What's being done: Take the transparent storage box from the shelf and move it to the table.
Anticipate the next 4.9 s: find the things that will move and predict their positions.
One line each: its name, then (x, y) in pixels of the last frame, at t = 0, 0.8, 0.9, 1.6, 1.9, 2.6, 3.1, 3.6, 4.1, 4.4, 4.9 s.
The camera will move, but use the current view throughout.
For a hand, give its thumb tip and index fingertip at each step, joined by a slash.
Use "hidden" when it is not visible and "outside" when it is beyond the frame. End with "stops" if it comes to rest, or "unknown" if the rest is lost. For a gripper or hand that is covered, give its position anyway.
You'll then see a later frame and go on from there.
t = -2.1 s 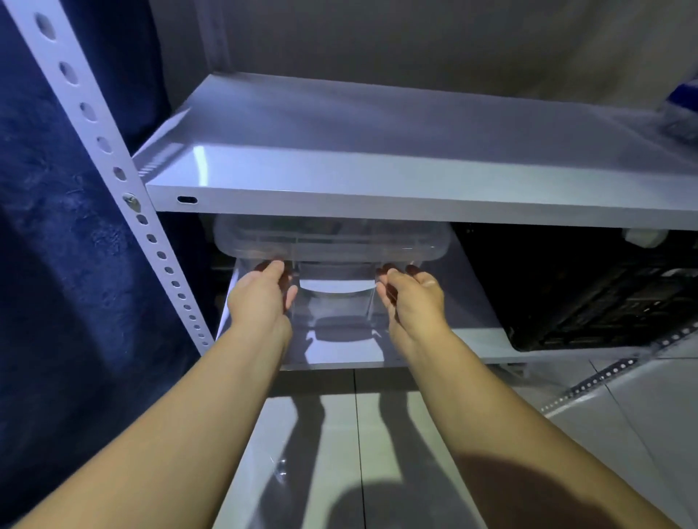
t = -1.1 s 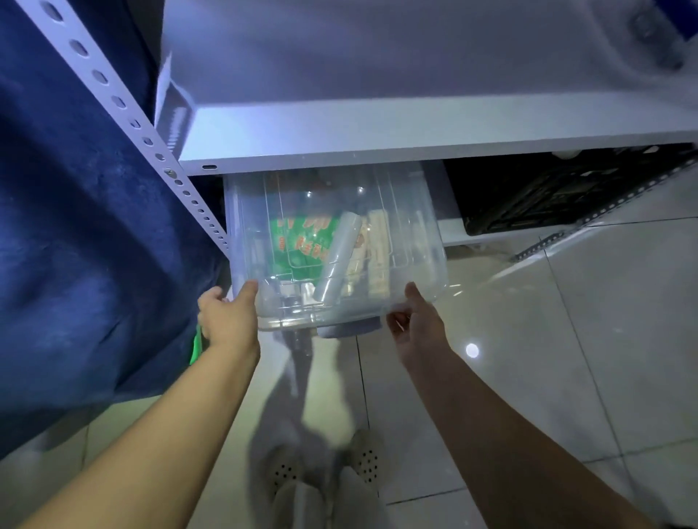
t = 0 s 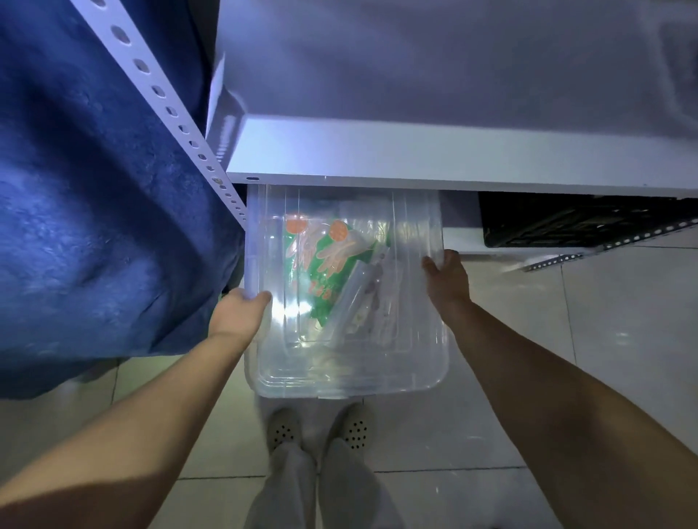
transparent storage box: (345, 289) (334, 374) (322, 402) outside hidden hidden hidden hidden hidden hidden hidden
transparent box lid: (345, 284) (332, 369) (318, 395) outside hidden hidden hidden hidden hidden hidden hidden
plain white plastic roll: (349, 300) (343, 406) (332, 437) outside hidden hidden hidden hidden hidden hidden hidden
bag roll with printed label: (387, 305) (389, 401) (384, 429) outside hidden hidden hidden hidden hidden hidden hidden
green disposable glove packs: (322, 267) (303, 363) (289, 392) outside hidden hidden hidden hidden hidden hidden hidden
left hand: (265, 292)/(255, 305) (241, 346)/(236, 356) (219, 378)/(219, 386) unknown
right hand: (423, 257)/(439, 254) (426, 353)/(437, 343) (419, 368)/(429, 359) outside unknown

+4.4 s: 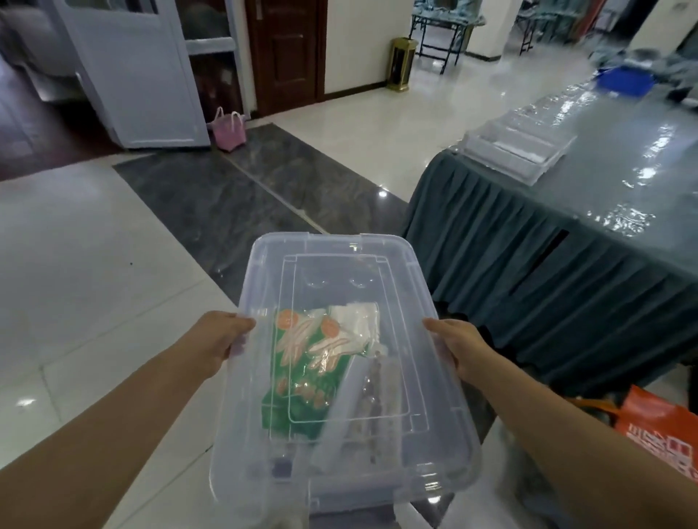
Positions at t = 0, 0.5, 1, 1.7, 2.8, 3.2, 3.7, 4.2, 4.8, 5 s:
transparent storage box: (341, 371) (346, 225) (365, 142) (393, 99) (467, 60) (503, 61) (540, 68) (553, 77) (555, 71) (555, 71)
transparent box lid: (341, 356) (347, 206) (367, 125) (396, 83) (471, 48) (507, 50) (545, 60) (560, 73) (574, 47) (584, 38)
plain white plastic roll: (341, 411) (341, 269) (360, 181) (385, 129) (457, 86) (492, 88) (526, 98) (535, 109) stops
bag roll with printed label: (388, 412) (374, 268) (385, 179) (401, 127) (462, 82) (493, 84) (523, 94) (529, 106) stops
green disposable glove packs: (308, 365) (325, 238) (348, 157) (385, 114) (467, 80) (507, 82) (545, 93) (555, 106) stops
left hand: (253, 321)/(252, 326) (296, 181)/(297, 180) (331, 106)/(332, 106) (377, 67)/(378, 67) (471, 35)/(471, 39) (516, 39)/(516, 39) (562, 54)/(561, 54) (580, 71)/(579, 69) (596, 44)/(594, 48) (600, 42)/(604, 46)
right hand: (419, 321)/(423, 329) (402, 200)/(404, 211) (410, 122)/(410, 131) (429, 87)/(428, 95) (494, 62)/(491, 69) (526, 64)/(524, 76) (558, 71)/(557, 77) (566, 77)/(563, 83) (579, 49)/(572, 51) (598, 34)/(593, 35)

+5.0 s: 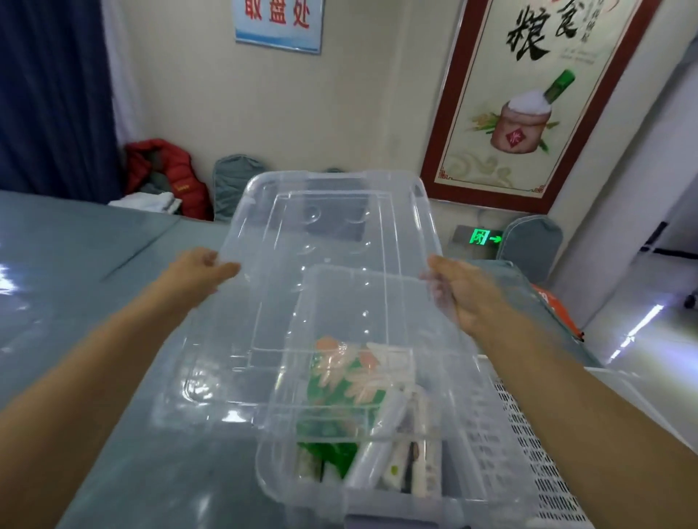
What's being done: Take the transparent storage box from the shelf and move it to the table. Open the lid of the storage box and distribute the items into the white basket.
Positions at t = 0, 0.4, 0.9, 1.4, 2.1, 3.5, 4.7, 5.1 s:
transparent box lid: (327, 294) (258, 335) (222, 324) (152, 396) (214, 375) stops
plain white plastic roll: (376, 438) (376, 438) (376, 438) (376, 438) (376, 438) (445, 330) (525, 352) (500, 362)
bag roll with printed label: (428, 442) (428, 442) (428, 442) (428, 442) (428, 442) (428, 442) (533, 306) (536, 369)
left hand: (242, 264)/(231, 260) (276, 409)/(261, 336) (116, 436)/(149, 349) outside (188, 364)/(193, 338) (384, 359)/(382, 354) (525, 294)/(506, 271) (535, 359)/(520, 339)
right hand: (426, 259)/(429, 269) (273, 276)/(284, 283) (228, 301)/(239, 302) (241, 330)/(248, 336) (294, 340)/(298, 346) (471, 314)/(480, 317) (556, 340)/(562, 344) (531, 356)/(533, 362)

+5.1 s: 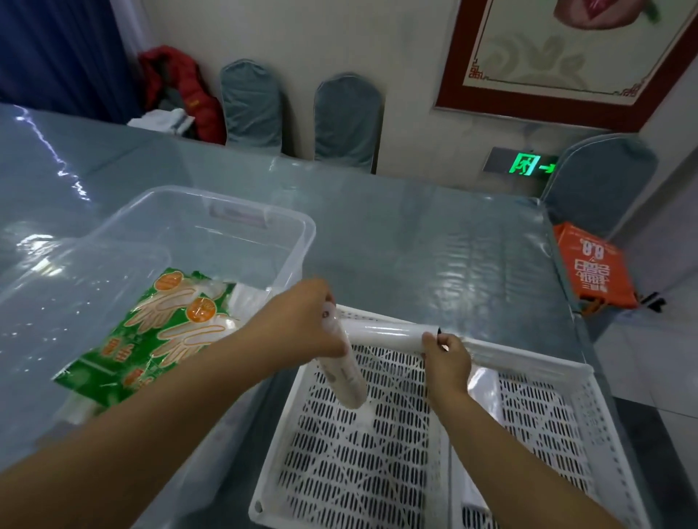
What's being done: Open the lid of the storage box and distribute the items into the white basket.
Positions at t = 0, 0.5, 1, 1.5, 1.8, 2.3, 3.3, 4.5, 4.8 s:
plain white plastic roll: (387, 335) (394, 340) (385, 338) (389, 386) (375, 379) (374, 361) hidden hidden (374, 369)
bag roll with printed label: (340, 360) (382, 364) (411, 312) (390, 326) (372, 339) (375, 341) hidden (381, 343) (381, 343)
green disposable glove packs: (153, 338) (153, 338) (153, 338) (153, 338) (153, 338) (153, 338) (153, 338) (165, 350) (152, 330)
left hand: (345, 345)/(335, 313) (372, 345)/(355, 320) (359, 330)/(362, 337) (362, 411)/(373, 371) (350, 410)/(362, 371) (360, 380)/(365, 342) (31, 319)/(49, 302) (128, 344)/(131, 294) (142, 327)/(136, 301)
right hand: (426, 334)/(424, 344) (426, 357)/(427, 338) (408, 337)/(421, 318) (395, 346)/(401, 318) (381, 359)/(382, 333) (390, 362)/(391, 352) (169, 289)/(174, 280) (181, 306)/(199, 283) (182, 290)/(187, 278)

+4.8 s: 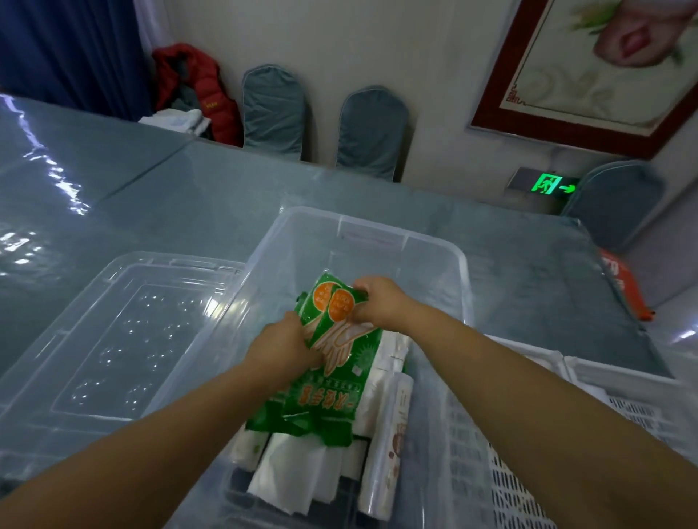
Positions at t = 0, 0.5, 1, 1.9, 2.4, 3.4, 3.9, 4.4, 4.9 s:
green disposable glove packs: (322, 360) (455, 275) (642, 379) (542, 507) (528, 497) (516, 480) (518, 481) (519, 485) (519, 487)
left hand: (323, 359)/(304, 330) (443, 273)/(437, 254) (679, 381)/(665, 347) (552, 489)/(556, 473) (545, 475)/(536, 431) (533, 491)/(517, 419) (529, 508)/(525, 430) (528, 508)/(515, 426) (578, 444)/(569, 392)
right hand: (348, 319)/(347, 305) (505, 253)/(527, 233) outside (599, 428)/(589, 418) (550, 444)/(553, 454) (538, 457)/(528, 430) (532, 423)/(533, 414) (537, 417)/(535, 411) (578, 390)/(570, 385)

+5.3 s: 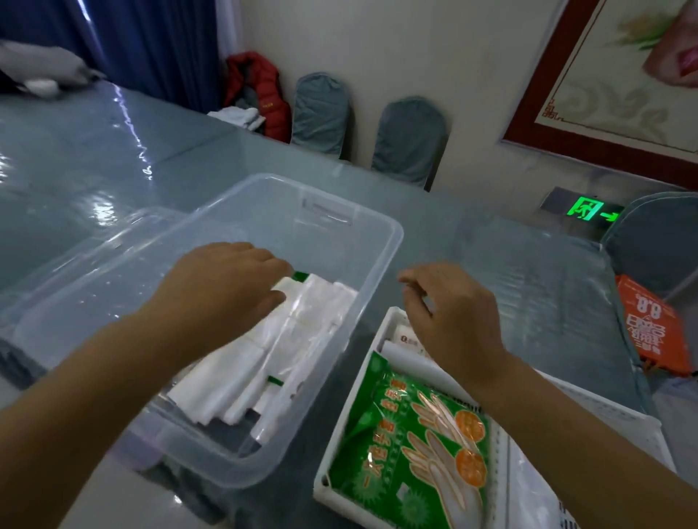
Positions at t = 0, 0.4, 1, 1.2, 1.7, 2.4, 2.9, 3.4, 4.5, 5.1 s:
banded bundle of white plastic bags: (234, 360) (234, 360) (231, 356) (236, 352) (240, 320) (325, 269) (366, 271) (508, 343) (645, 519) (651, 518)
banded bundle of white plastic bags: (300, 327) (300, 327) (300, 327) (300, 327) (300, 327) (300, 303) (300, 293) (447, 186) (550, 453) (526, 409)
left hand: (286, 289)/(297, 267) (155, 250)/(176, 236) (177, 268)/(198, 259) (179, 267)/(199, 261) (176, 258)/(200, 257) (274, 313)/(273, 314) (280, 288)/(282, 289) (403, 193)/(402, 185) (556, 457)/(557, 453) (533, 416)/(534, 416)
right hand: (412, 281)/(405, 280) (265, 240)/(266, 247) (240, 335)/(217, 316) (242, 330)/(218, 314) (253, 286)/(241, 297) (335, 247)/(337, 250) (378, 264)/(384, 255) (545, 354)/(549, 342) (648, 522)/(676, 491) (576, 490)/(575, 480)

